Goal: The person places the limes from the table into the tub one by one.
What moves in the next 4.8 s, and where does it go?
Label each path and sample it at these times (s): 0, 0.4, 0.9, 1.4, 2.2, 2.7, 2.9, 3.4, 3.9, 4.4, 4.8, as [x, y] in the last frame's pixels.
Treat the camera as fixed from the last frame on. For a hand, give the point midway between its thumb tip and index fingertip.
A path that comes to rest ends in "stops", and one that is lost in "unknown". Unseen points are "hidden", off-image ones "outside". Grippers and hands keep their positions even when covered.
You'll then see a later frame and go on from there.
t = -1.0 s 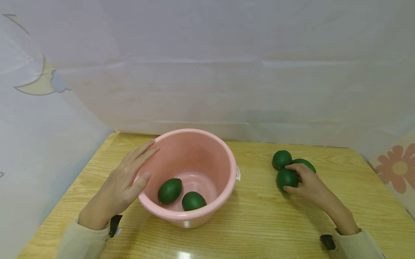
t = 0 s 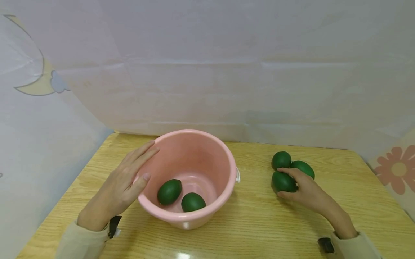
green lime: [284, 183] [280, 182] [277, 181] [275, 177] [271, 169] [269, 164] [265, 161] [257, 153] [243, 150] [228, 150] [219, 153]
right hand: [282, 182] [278, 181] [276, 180] [273, 177] [270, 170] [267, 165] [264, 162] [257, 156] [243, 153] [227, 153] [217, 156]

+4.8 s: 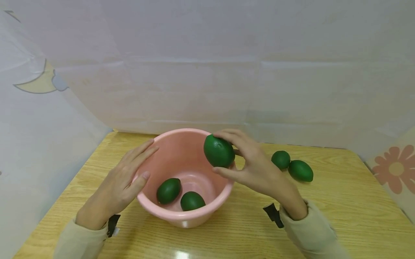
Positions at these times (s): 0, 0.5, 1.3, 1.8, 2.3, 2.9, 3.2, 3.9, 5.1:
green lime: [219, 151] [210, 154] [198, 154] [197, 158] [197, 163] [197, 169] [190, 177] stops
right hand: [217, 154] [208, 157] [195, 157] [193, 161] [194, 167] [195, 173] [194, 170] [192, 165] [208, 151]

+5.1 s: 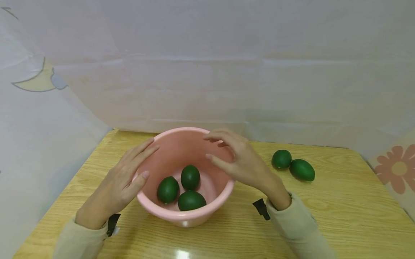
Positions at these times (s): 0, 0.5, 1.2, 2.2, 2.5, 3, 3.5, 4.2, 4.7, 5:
right hand: [209, 151] [222, 147] [235, 148] [252, 152] [259, 153] [268, 156] [275, 161] [285, 164] [292, 165] [295, 165]

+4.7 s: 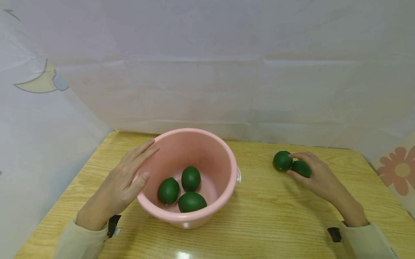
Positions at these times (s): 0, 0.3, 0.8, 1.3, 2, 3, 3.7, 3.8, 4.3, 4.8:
green lime: [302, 169] [302, 169] [302, 169] [303, 170] [302, 171] [304, 177] [304, 178] [303, 178] [297, 178] [285, 176]
right hand: [294, 166] [296, 167] [299, 168] [302, 168] [304, 172] [304, 176] [302, 177] [302, 177] [295, 174] [284, 172]

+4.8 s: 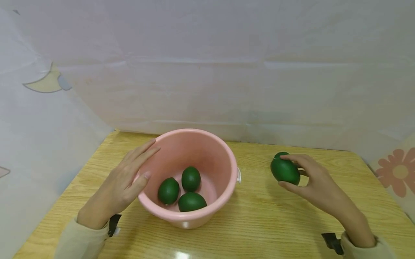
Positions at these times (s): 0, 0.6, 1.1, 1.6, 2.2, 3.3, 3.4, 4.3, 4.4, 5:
green lime: [285, 171] [276, 168] [271, 166] [262, 162] [247, 159] [220, 160] [218, 160] [204, 164] stops
right hand: [284, 172] [276, 171] [270, 171] [263, 167] [245, 164] [219, 166] [217, 166] [202, 167] stops

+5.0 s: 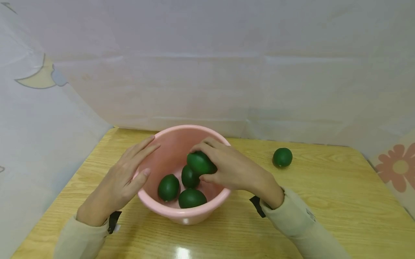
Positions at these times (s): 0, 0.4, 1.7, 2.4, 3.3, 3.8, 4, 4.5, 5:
green lime: [202, 163] [202, 167] [205, 196] stops
right hand: [199, 166] [201, 170] [197, 167] [208, 159] [230, 152] [241, 149] [245, 149] [250, 152] [256, 155]

